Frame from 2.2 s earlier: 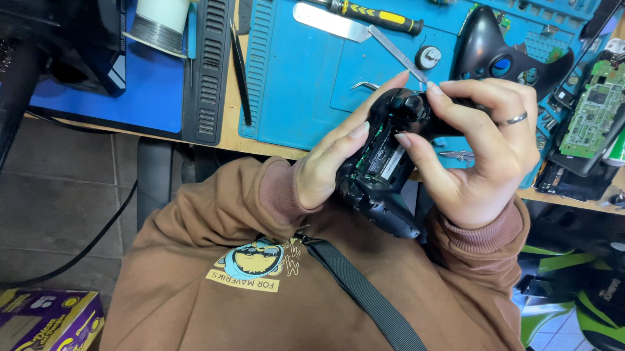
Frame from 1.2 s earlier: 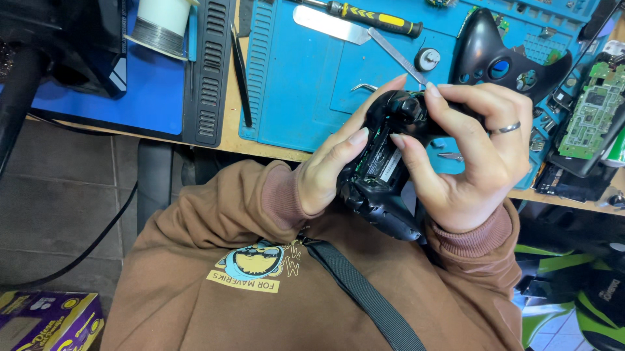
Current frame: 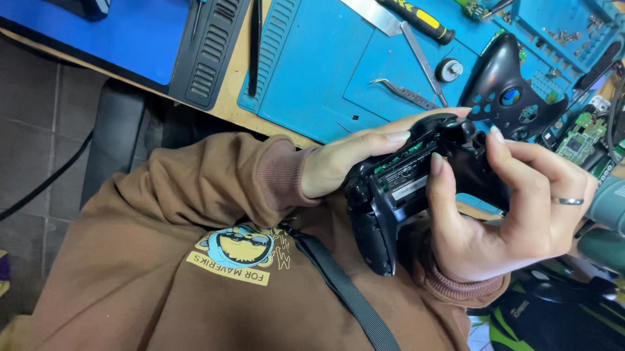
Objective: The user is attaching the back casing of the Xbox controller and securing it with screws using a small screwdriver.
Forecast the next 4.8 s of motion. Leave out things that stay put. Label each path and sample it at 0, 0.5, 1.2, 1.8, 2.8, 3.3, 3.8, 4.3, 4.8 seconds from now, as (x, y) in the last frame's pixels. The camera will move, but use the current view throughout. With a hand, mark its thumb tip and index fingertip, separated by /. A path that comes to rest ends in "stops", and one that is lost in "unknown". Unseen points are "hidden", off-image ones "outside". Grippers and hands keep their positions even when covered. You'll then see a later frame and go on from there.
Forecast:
black Xbox controller with back casing: (412, 183) (406, 175) (406, 143) (406, 109) (427, 114) (411, 116) (390, 166) (383, 162) (404, 156)
left hand: (411, 141)/(465, 121) (404, 134)/(456, 115) (396, 113)/(430, 138) (389, 116)/(407, 64) (403, 140)/(402, 100) (411, 178)/(410, 106) (382, 228)/(391, 146) (357, 244)/(384, 152) (400, 204)/(420, 134)
right hand: (440, 152)/(492, 146) (437, 146)/(476, 139) (352, 219)/(473, 96) (386, 189)/(422, 129) (461, 155)/(437, 130) (429, 179)/(425, 159) (397, 218)/(407, 185) (390, 240)/(402, 195) (435, 222)/(439, 189)

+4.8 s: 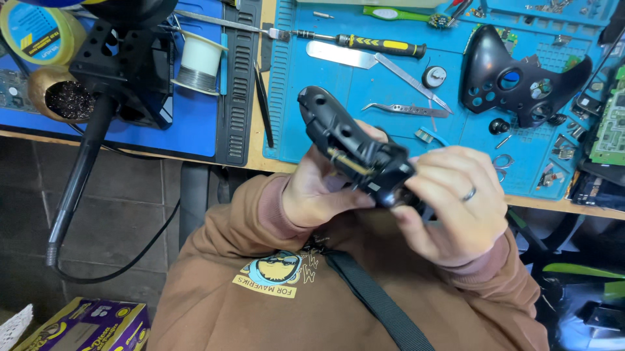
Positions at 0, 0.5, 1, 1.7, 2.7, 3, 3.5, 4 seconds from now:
black Xbox controller with back casing: (366, 164) (380, 182) (381, 202) (385, 217) (381, 204) (382, 188) (377, 158) (384, 162)
left hand: (374, 204)/(378, 143) (377, 201)/(368, 184) (377, 218)/(395, 204) (359, 218)/(401, 208) (370, 218)/(399, 196) (375, 198)/(400, 178) (391, 191)/(383, 149) (365, 193)/(384, 144)
right hand: (402, 213)/(409, 183) (427, 218)/(422, 198) (440, 236)/(424, 213) (442, 236)/(426, 224) (447, 239)/(452, 218) (437, 220)/(453, 183) (408, 194)/(426, 165) (423, 193)/(421, 171)

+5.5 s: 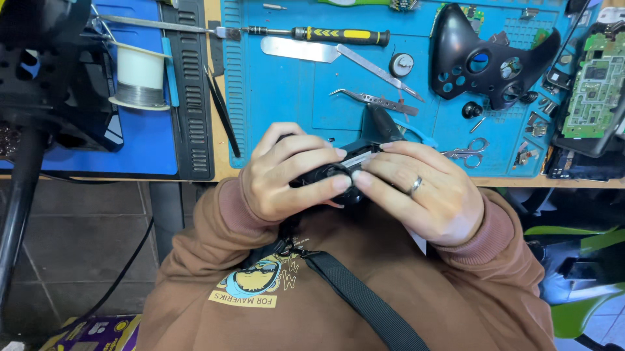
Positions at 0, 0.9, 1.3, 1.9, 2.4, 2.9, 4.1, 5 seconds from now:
black Xbox controller with back casing: (350, 168) (356, 167) (353, 167) (338, 155) (340, 154) (339, 154) (329, 162) (330, 167)
left hand: (341, 199)/(345, 184) (327, 191)/(336, 190) (318, 193)/(331, 186) (345, 183)/(354, 176) (344, 183)/(356, 176) (347, 180)/(358, 174) (359, 173)/(360, 150) (362, 199)/(350, 159)
right hand: (378, 187)/(361, 179) (369, 200)/(408, 158) (361, 199)/(403, 162) (350, 200)/(387, 181) (366, 193)/(387, 189) (361, 198)/(384, 190) (343, 211)/(380, 191) (348, 200)/(379, 180)

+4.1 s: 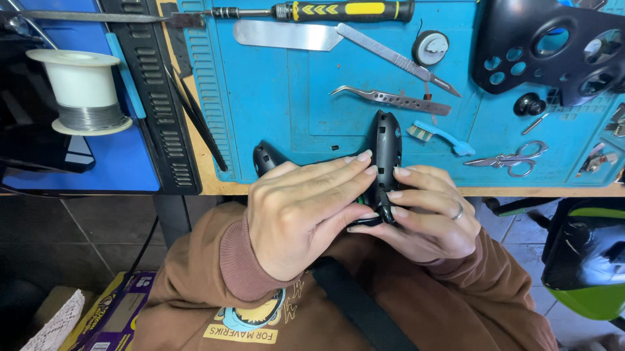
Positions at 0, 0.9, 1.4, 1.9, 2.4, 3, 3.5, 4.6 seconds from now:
black Xbox controller with back casing: (337, 185) (337, 195) (335, 196) (332, 198) (336, 226) (340, 241) (343, 245) (353, 250)
left hand: (374, 208)/(377, 180) (377, 249)/(362, 194) (353, 232)/(350, 209) (334, 237)/(339, 210) (317, 279)/(335, 234) (309, 282)/(340, 242) (325, 293)/(340, 250) (352, 296)/(363, 311)
right hand: (356, 234)/(403, 222) (362, 228)/(401, 214) (358, 233)/(391, 200) (396, 175)/(361, 169) (389, 237)/(364, 201) (409, 277)/(376, 233) (401, 292)/(376, 231) (415, 289)/(389, 254)

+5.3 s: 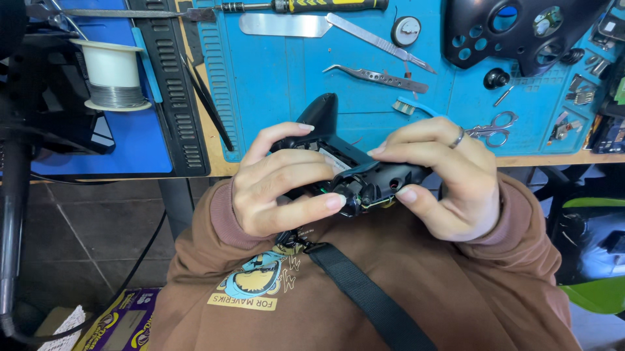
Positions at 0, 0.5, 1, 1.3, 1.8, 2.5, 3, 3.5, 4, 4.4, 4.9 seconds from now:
black Xbox controller with back casing: (344, 170) (340, 169) (341, 172) (340, 173) (341, 174) (338, 175) (350, 152) (393, 216) (339, 163) (332, 141) (337, 147)
left hand: (332, 196)/(340, 201) (332, 192)/(343, 190) (333, 189)/(347, 187) (333, 191)/(347, 192) (334, 192)/(345, 193) (305, 216)/(316, 219) (303, 179)/(175, 132) (311, 283)/(378, 188) (317, 236)/(322, 124) (333, 210)/(324, 118) (318, 212)/(324, 116)
right hand: (408, 194)/(383, 157) (408, 191)/(386, 160) (372, 219)/(377, 173) (375, 217)/(379, 174) (373, 218)/(376, 175) (382, 222)/(370, 187) (400, 236)/(385, 233) (423, 277)/(417, 265) (360, 236)/(373, 139) (347, 215)/(353, 119) (348, 203)/(363, 122)

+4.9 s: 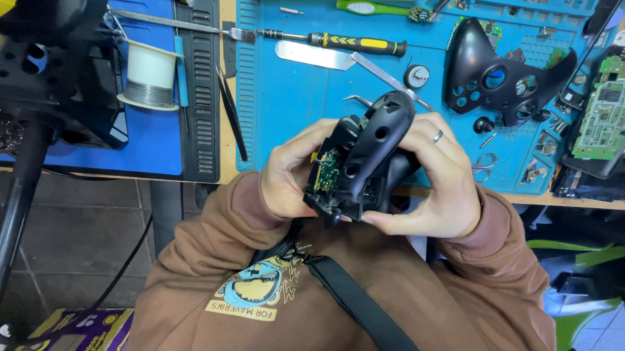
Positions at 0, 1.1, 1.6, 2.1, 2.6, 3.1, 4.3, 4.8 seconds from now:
black Xbox controller with back casing: (359, 166) (360, 177) (359, 173) (358, 163) (361, 161) (351, 153) (358, 199) (365, 205)
left hand: (339, 223)/(352, 138) (345, 227)/(350, 136) (345, 227)/(345, 135) (344, 230)/(343, 130) (347, 227)/(345, 128) (339, 230)/(349, 129) (346, 252)/(356, 171) (349, 249)/(352, 205)
right hand: (362, 219)/(384, 147) (366, 232)/(387, 156) (364, 232)/(386, 154) (367, 229)/(377, 151) (369, 237)/(385, 146) (367, 240)/(376, 149) (391, 218)/(388, 186) (410, 209)/(389, 184)

